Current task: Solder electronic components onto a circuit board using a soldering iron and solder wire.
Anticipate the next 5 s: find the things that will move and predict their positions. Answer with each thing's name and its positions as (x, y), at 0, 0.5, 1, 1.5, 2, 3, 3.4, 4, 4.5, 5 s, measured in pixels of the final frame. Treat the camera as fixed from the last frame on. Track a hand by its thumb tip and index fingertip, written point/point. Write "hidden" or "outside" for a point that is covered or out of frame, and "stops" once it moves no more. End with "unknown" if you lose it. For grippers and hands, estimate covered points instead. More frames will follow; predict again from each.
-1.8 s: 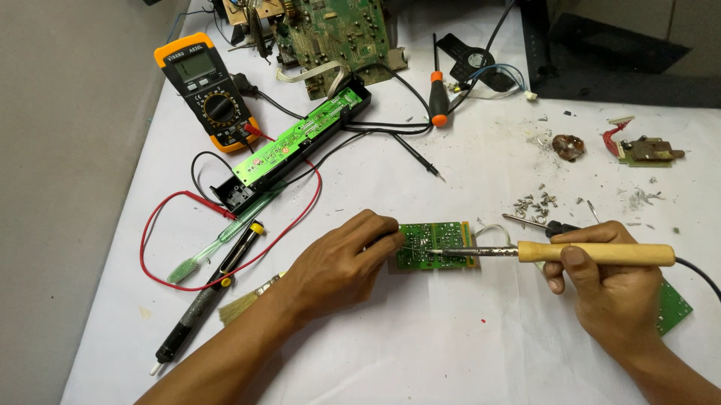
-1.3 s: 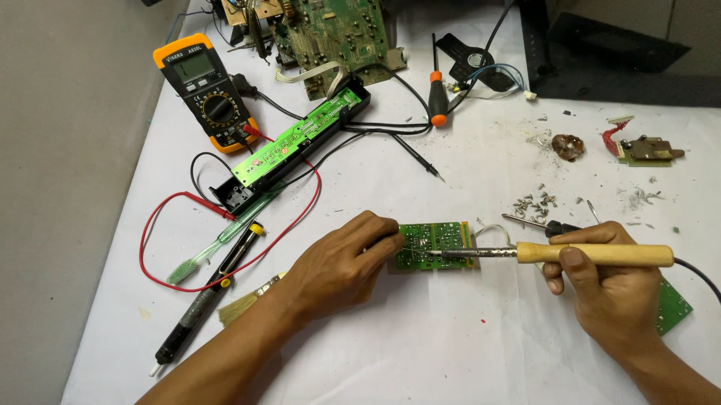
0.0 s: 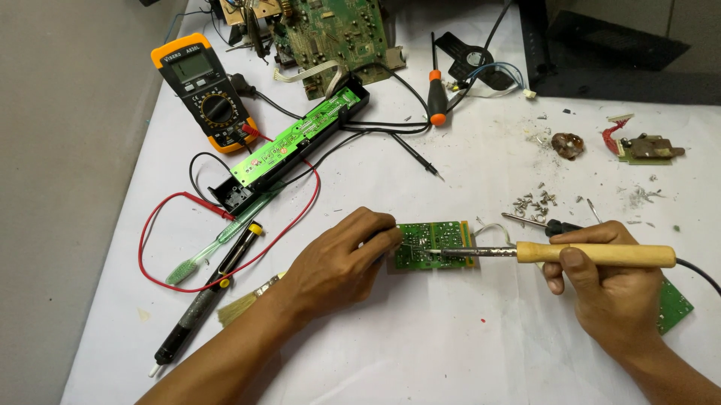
wooden-handled soldering iron: (550, 253) (549, 252) (546, 252) (547, 252) (545, 253) (545, 254) (563, 248) (595, 228) (613, 214) (612, 216)
blue solder wire spool: hidden (376, 257) (376, 259) (377, 261) hidden hidden (371, 248) (368, 241) stops
left hand: (382, 242)/(398, 236) (390, 244)/(396, 237) (381, 245)/(397, 240) (383, 247)/(397, 242) (382, 248)/(399, 243) (386, 247)/(399, 242) (388, 234)/(392, 225) (388, 230)/(385, 225) (396, 231)/(390, 225) (390, 228)/(385, 222)
right hand: (568, 245)/(562, 245) (570, 246)/(562, 244) (565, 248)/(557, 243) (566, 247)/(559, 243) (564, 247)/(556, 245) (564, 247)/(558, 244) (589, 241)/(580, 241) (630, 215)/(613, 225) (652, 200)/(629, 212) (651, 200)/(626, 213)

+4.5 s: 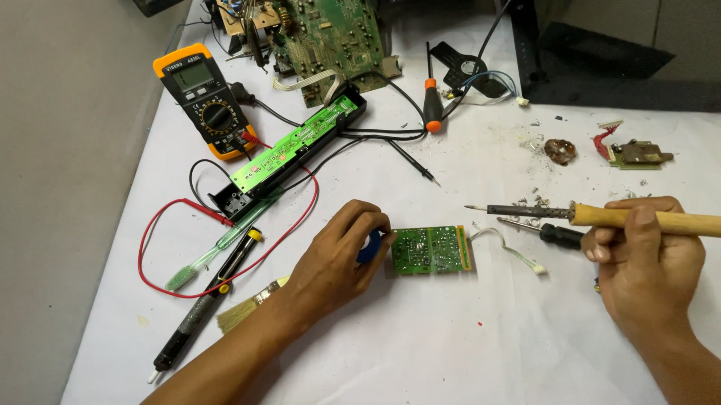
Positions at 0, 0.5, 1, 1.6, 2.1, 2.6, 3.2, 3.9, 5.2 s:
wooden-handled soldering iron: (605, 217) (604, 219) (601, 217) (600, 217) (599, 215) (559, 204) (507, 237) (628, 225) (618, 228)
small green circuit board with white cable: (430, 250) (430, 250) (430, 250) (428, 240) (428, 234) (436, 240) (449, 256) stops
blue solder wire spool: (368, 246) (365, 242) (344, 227) (355, 260) (361, 253) (369, 262) (380, 277) (372, 253) (379, 252)
left hand: (393, 235)/(388, 229) (388, 232)/(383, 226) (367, 227)/(370, 231) (364, 276)/(374, 274) (367, 268)/(375, 264) (374, 279)/(382, 271) (381, 295)/(393, 279) (405, 243)/(407, 240) (407, 248)/(408, 243)
right hand: (642, 203)/(621, 215) (641, 203)/(618, 216) (641, 202)/(622, 216) (643, 205)/(620, 215) (643, 204)/(621, 211) (566, 235)/(565, 204) (513, 276)/(504, 245) (681, 228)/(658, 226) (661, 214)/(633, 229)

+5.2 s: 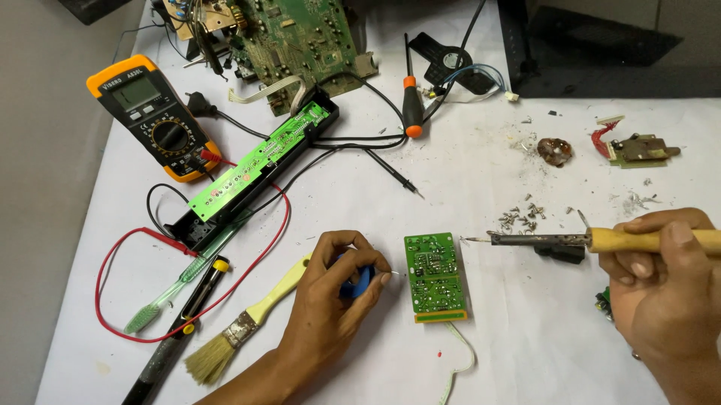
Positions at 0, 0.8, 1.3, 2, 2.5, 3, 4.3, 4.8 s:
wooden-handled soldering iron: (618, 241) (600, 243) (591, 260) (585, 271) (586, 273) (585, 275) (603, 269) (598, 272)
blue solder wire spool: (355, 280) (357, 285) (359, 288) (371, 298) (371, 300) (378, 300) (388, 300) (387, 299)
left hand: (385, 275)/(386, 269) (384, 277)/(377, 273) (384, 280)/(379, 274) (393, 286)/(389, 275) (394, 291)/(393, 279) (404, 302)/(402, 284) (416, 298)/(412, 284) (416, 298)/(412, 283)
right hand: (667, 226)/(636, 242) (643, 234)/(626, 239) (635, 236)/(619, 249) (623, 247)/(618, 260) (625, 250)/(620, 262) (625, 250)/(620, 263) (647, 247)/(645, 256) (638, 246)/(636, 260)

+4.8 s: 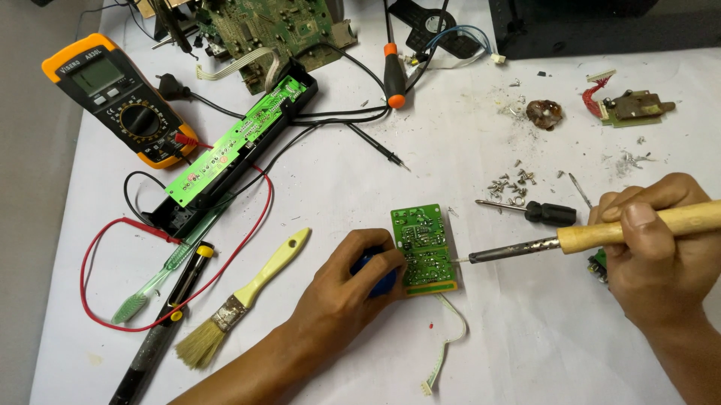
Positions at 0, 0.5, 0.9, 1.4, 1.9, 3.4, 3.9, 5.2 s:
wooden-handled soldering iron: (590, 235) (583, 236) (580, 236) (580, 237) (580, 237) (582, 233) (581, 226) (586, 217)
right hand: (631, 205)/(629, 220) (619, 205)/(619, 226) (618, 207)/(619, 227) (617, 207)/(619, 228) (616, 207)/(618, 226) (618, 208)/(620, 220) (613, 206)/(607, 212) (621, 202)/(610, 199)

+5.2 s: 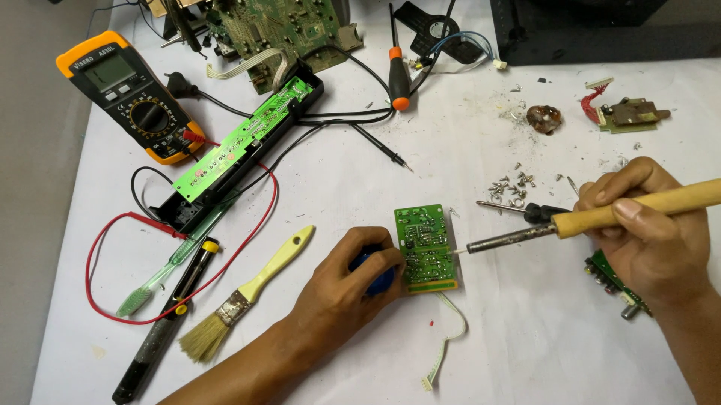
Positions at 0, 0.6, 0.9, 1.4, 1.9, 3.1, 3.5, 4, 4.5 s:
wooden-handled soldering iron: (585, 219) (574, 223) (572, 227) (570, 227) (569, 227) (571, 227) (574, 226) (569, 227) (608, 211)
left hand: (405, 271)/(399, 254) (388, 264)/(384, 250) stops
right hand: (619, 205)/(608, 202) (605, 215)/(586, 209) (597, 224)/(583, 215) (595, 225)/(580, 216) (593, 227)/(579, 216) (595, 224)/(581, 216) (600, 222)/(584, 213) (593, 223)/(578, 215) (641, 204)/(610, 196)

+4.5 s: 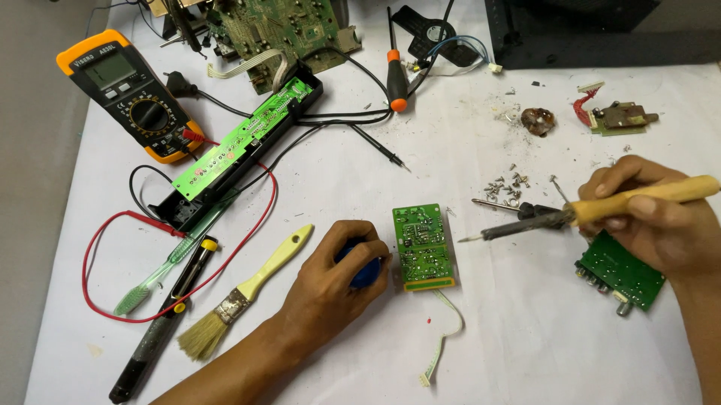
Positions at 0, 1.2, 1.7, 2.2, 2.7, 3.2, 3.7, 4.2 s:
wooden-handled soldering iron: (599, 209) (659, 133) (661, 134) (649, 171) (574, 214) (567, 225) (568, 219) (571, 219)
blue solder wire spool: (362, 268) (389, 309) (393, 312) (384, 299) (376, 283) (377, 280) (378, 279) (383, 281)
left hand: (387, 262)/(384, 249) (410, 313)/(413, 312) (412, 316)/(416, 316) (402, 291)/(405, 282) (402, 275)/(400, 262) (404, 268)/(397, 258) (406, 267)/(400, 255) (409, 268)/(404, 258)
right hand: (631, 202)/(602, 195) (678, 121)/(690, 133) (687, 119)/(689, 132) (683, 150)/(664, 171) (593, 203)/(587, 202) (583, 212)/(577, 211) (585, 206)/(575, 205) (589, 206)/(579, 208)

